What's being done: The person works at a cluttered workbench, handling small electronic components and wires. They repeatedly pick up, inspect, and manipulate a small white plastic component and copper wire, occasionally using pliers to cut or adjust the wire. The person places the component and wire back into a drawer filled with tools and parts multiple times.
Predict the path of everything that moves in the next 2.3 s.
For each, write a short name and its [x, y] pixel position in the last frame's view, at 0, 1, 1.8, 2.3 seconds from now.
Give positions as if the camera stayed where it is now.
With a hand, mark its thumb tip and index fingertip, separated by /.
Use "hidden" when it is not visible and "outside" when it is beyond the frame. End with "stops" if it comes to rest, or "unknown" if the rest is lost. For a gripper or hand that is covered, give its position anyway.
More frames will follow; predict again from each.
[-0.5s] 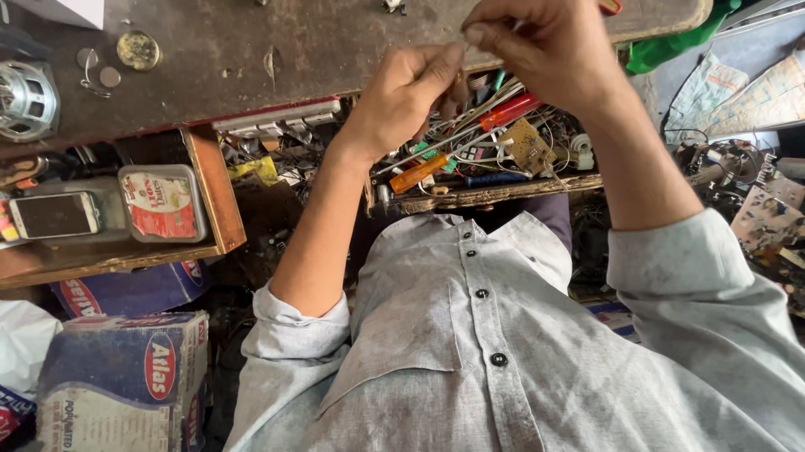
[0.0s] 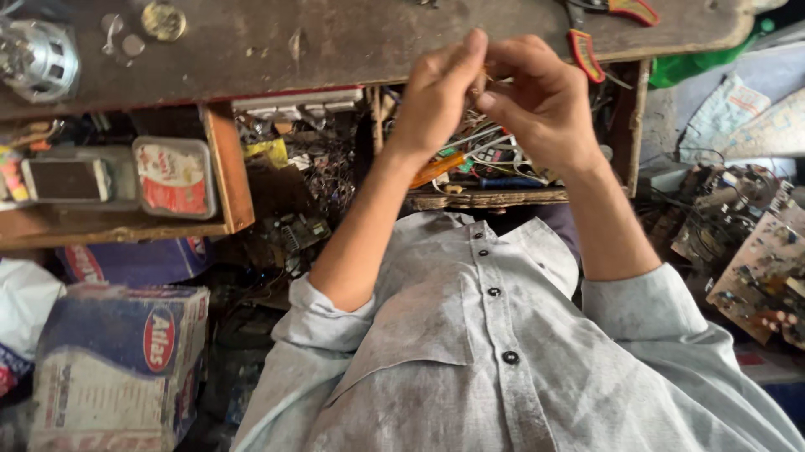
small coil of copper wire: [479, 83] [474, 91] [496, 35] [486, 62]
left hand: [467, 41]/[478, 89] [456, 26]/[460, 96] [428, 19]/[527, 31] [446, 50]/[484, 65]
right hand: [482, 101]/[486, 50] [470, 118]/[496, 42] [503, 60]/[508, 44] [503, 80]/[522, 39]

